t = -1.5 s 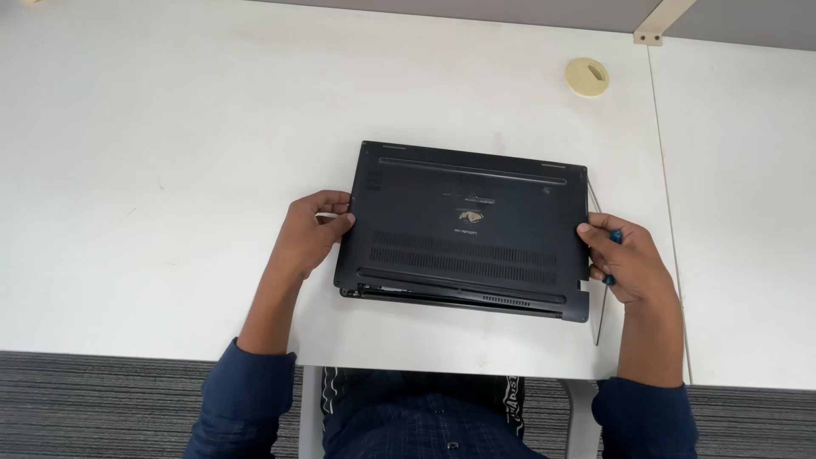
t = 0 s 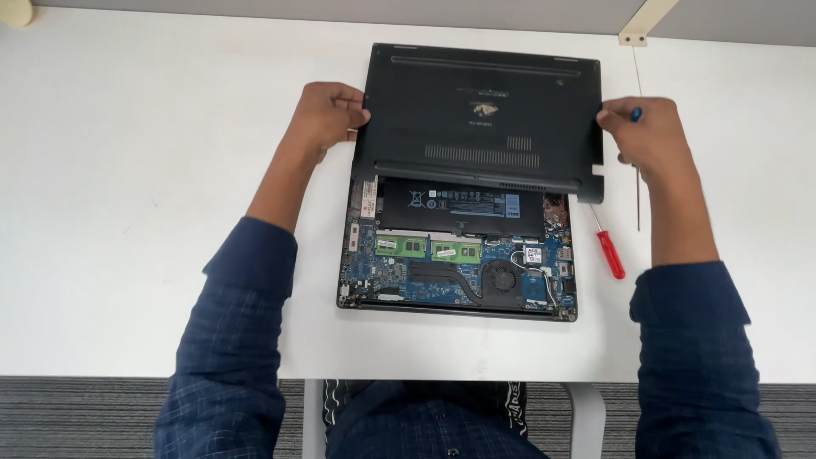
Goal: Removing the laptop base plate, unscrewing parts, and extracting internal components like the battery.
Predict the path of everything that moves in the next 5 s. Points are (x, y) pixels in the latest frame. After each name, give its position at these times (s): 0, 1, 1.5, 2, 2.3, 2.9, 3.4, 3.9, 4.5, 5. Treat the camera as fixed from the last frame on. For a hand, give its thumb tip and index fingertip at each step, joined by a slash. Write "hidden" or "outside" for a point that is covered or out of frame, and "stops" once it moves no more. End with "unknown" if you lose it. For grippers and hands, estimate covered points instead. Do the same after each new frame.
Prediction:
black laptop base plate: (482, 119) (462, 90) (464, 97) (458, 112) stops
laptop body: (458, 237) (458, 237) (458, 237) (458, 237) (465, 246) (469, 249) (465, 254) stops
blue-handled screwdriver: (636, 140) (573, 80) (595, 148) (620, 226) (609, 248) (608, 253) (611, 261) (607, 262) (594, 251) (588, 257)
left hand: (368, 113)/(365, 100) (362, 87)/(356, 82) (363, 99)/(360, 99) (353, 219)/(342, 205) (361, 248)/(357, 233) (359, 252)/(356, 234) (361, 260)/(355, 238) (373, 274)/(371, 257) (377, 270)/(375, 262) (376, 270)/(375, 264)
right hand: (600, 115)/(605, 109) (558, 88)/(565, 89) (555, 98)/(573, 98) (590, 222)/(598, 233) (582, 241)/(586, 251) (585, 242)/(592, 253) (582, 251)/(591, 257) (604, 252)/(610, 223) (587, 253)/(604, 240) (589, 255)/(607, 243)

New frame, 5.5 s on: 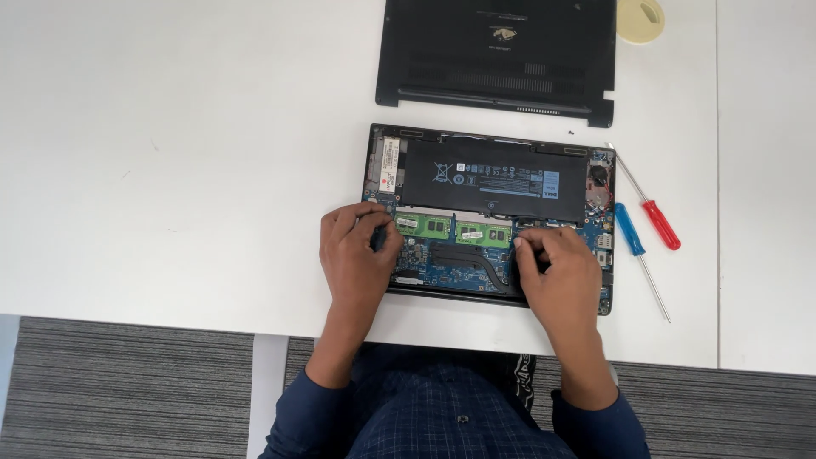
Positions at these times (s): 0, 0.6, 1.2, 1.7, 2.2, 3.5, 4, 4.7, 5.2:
left hand: (387, 226)/(387, 219) (390, 232)/(390, 220) (389, 249)/(398, 229) (381, 258)/(402, 231) (400, 239)/(397, 224) (381, 238)/(384, 227) (388, 246)/(394, 223) (355, 224)/(363, 209) (333, 220)/(339, 210)
right hand: (519, 242)/(523, 237) (516, 242)/(519, 241) (515, 249)/(513, 240) (517, 249)/(515, 238) (503, 252)/(515, 240) (520, 250)/(519, 241) (522, 250)/(521, 241) (470, 262)/(488, 224) (400, 320)/(422, 246)

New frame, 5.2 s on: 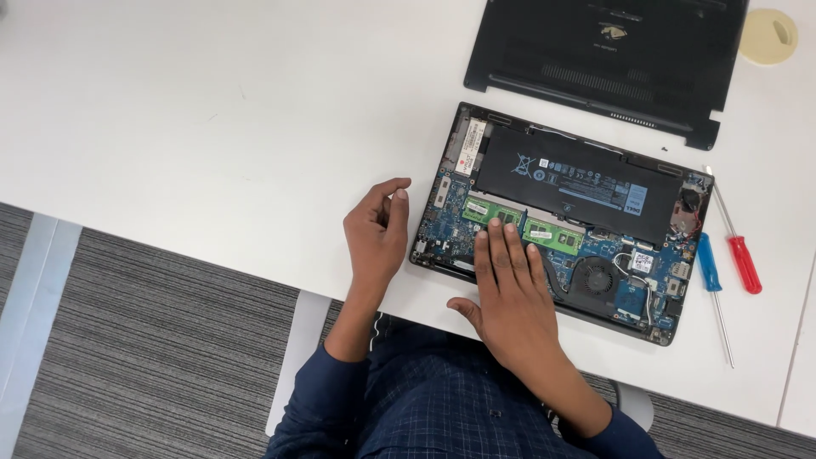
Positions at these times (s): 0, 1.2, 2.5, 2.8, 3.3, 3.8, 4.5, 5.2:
black coin cell battery: (690, 200) (690, 200) (690, 200) (690, 200) (690, 200) (690, 200) (690, 200) (725, 217)
left hand: (401, 191)/(407, 183) (421, 204)/(423, 189) (422, 205)/(425, 191) (423, 206)/(424, 191) (460, 209)/(448, 170) (479, 210)/(460, 171) (480, 215)/(462, 174) (467, 204)/(459, 178)
right hand: (446, 301)/(482, 233) (443, 208)/(473, 140) (453, 199)/(452, 143) (467, 171)/(469, 126) (667, 195)/(678, 166) (696, 269)/(705, 240) (711, 235)/(733, 226) (738, 230)/(741, 227)

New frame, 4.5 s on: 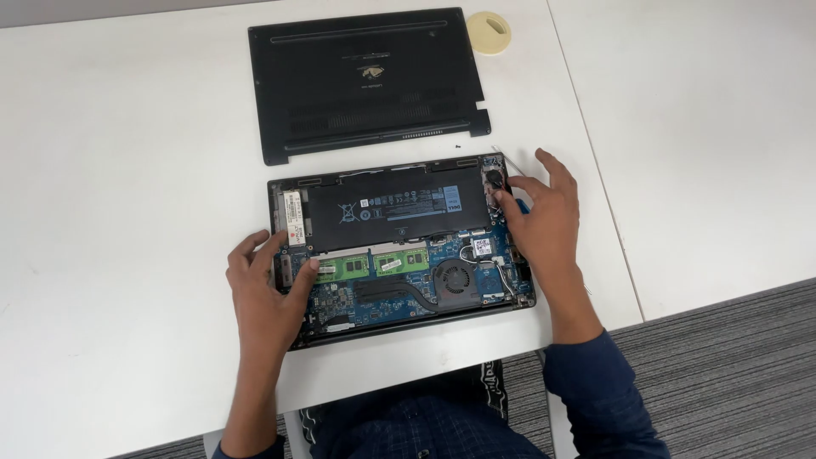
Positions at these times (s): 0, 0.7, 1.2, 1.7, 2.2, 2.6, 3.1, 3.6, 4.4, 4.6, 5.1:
black coin cell battery: (496, 179) (513, 174) (496, 182) (519, 180) (491, 176) (485, 180) stops
left hand: (319, 265)/(288, 237) (298, 263)/(282, 244) (297, 263)/(280, 246) (295, 265)/(278, 248) (295, 264)/(278, 248) (292, 264)/(277, 247) (294, 263)/(279, 246) (292, 265)/(277, 247) (287, 269)/(279, 254) (288, 269)/(278, 254) (284, 280)/(274, 263)
right hand: (504, 194)/(515, 180) (515, 183)/(517, 179) (505, 194)/(505, 189) (516, 181)/(512, 189) (489, 176)/(493, 177) (509, 219)/(504, 210) (494, 279)/(486, 261) (470, 278)/(452, 253) (422, 322)/(406, 294) (422, 325)/(404, 295) (432, 305)/(421, 287)

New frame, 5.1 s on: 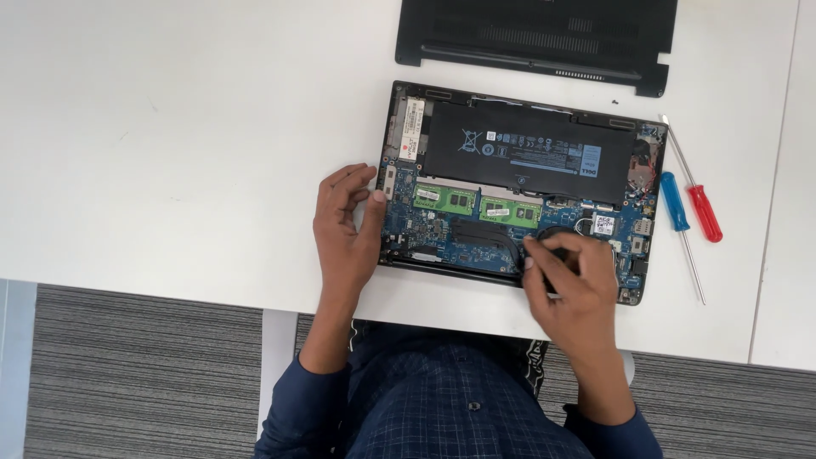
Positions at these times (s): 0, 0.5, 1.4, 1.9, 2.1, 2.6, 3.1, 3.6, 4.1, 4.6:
left hand: (380, 191)/(374, 170) (366, 190)/(364, 172) (516, 266)/(510, 264) (516, 261)/(512, 263) (522, 267)/(519, 263) (519, 264)/(529, 247) (520, 262)/(531, 244) (480, 241)/(488, 222) (477, 244)/(484, 223) (473, 245)/(478, 220)
right hand: (524, 266)/(521, 245) (577, 247)/(578, 237) (612, 275)/(608, 258) (619, 258)/(625, 244) (598, 255)/(620, 241) (625, 265)/(626, 245) (611, 261)/(622, 245) (625, 263)/(626, 261) (638, 265)/(644, 261) (669, 268)/(668, 258)

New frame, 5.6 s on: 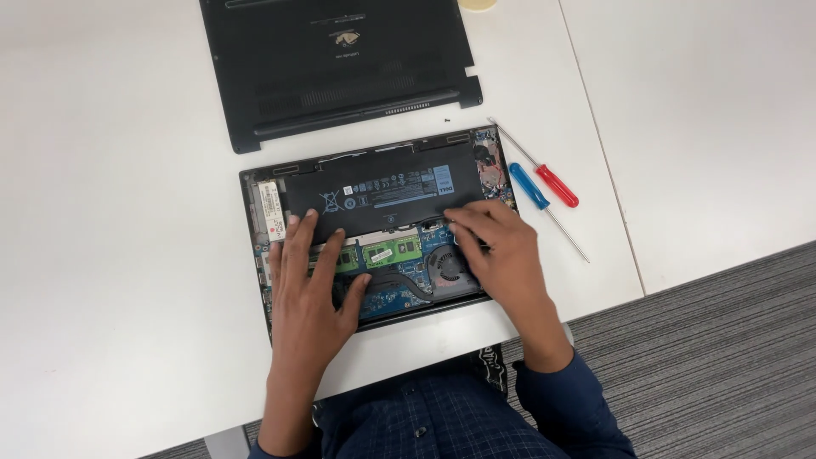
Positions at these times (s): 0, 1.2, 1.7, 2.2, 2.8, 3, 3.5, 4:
left hand: (363, 276)/(338, 235) (356, 275)/(329, 233) (340, 280)/(309, 243) (339, 268)/(289, 227) (357, 241)/(304, 175) (385, 253)/(343, 179) (388, 205)/(343, 159) (383, 144)/(379, 146)
right hand: (457, 223)/(453, 207) (440, 226)/(438, 213) (439, 232)/(429, 221) (472, 197)/(482, 159) (442, 192)/(463, 146) (413, 226)/(417, 168) (423, 211)/(432, 156) (422, 208)/(432, 152)

